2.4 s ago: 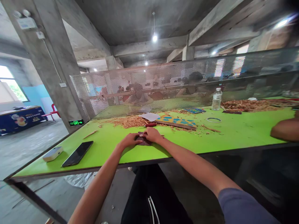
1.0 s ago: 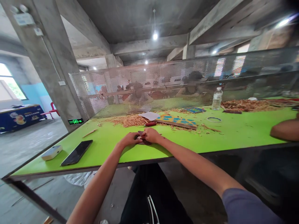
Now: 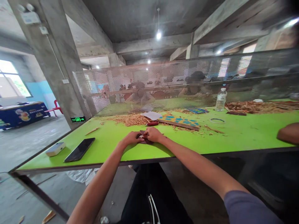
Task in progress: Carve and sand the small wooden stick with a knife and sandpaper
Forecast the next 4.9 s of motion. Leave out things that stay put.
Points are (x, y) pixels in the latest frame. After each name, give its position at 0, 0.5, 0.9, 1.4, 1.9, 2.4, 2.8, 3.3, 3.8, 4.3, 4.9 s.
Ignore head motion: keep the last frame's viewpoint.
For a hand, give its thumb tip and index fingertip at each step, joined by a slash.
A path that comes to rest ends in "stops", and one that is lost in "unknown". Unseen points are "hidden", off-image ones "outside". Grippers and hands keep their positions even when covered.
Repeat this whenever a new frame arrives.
small pointed wooden stick: (142, 136) (142, 136) (142, 135) (142, 136) (142, 137) (142, 136) (143, 134) (143, 130) (141, 129) (141, 131) (140, 131)
left hand: (144, 140)/(142, 136) (144, 140)/(142, 137) (144, 140)/(142, 137) (144, 140)/(142, 137) (144, 140)/(142, 137) (144, 140)/(143, 137) (144, 140)/(144, 136) (138, 127)/(138, 131) (141, 125)/(138, 127) (138, 122)/(137, 125) (139, 123)/(137, 126)
right hand: (143, 135)/(143, 136) (143, 135)/(144, 135) (143, 135)/(143, 136) (143, 136)/(143, 136) (143, 136)/(143, 136) (143, 135)/(143, 136) (143, 134)/(144, 135) (146, 132)/(146, 133) (143, 131)/(141, 127) (141, 131)/(142, 133) (145, 128)/(147, 130)

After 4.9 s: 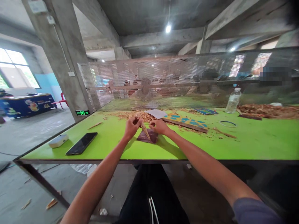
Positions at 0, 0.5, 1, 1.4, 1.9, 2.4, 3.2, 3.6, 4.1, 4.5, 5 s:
small pointed wooden stick: (144, 129) (144, 118) (143, 121) (142, 122) (141, 122) (141, 122) (143, 122) (144, 122) stops
dark reddish sandpaper sheet: (147, 136) (151, 131) (150, 128) (149, 124) (144, 126) (144, 126) (144, 125) stops
left hand: (143, 120)/(141, 123) (144, 112)/(142, 115) (143, 115)/(141, 117) (140, 115)/(139, 118) (140, 115)/(139, 118) (141, 115)/(140, 117) (144, 115)/(142, 118) stops

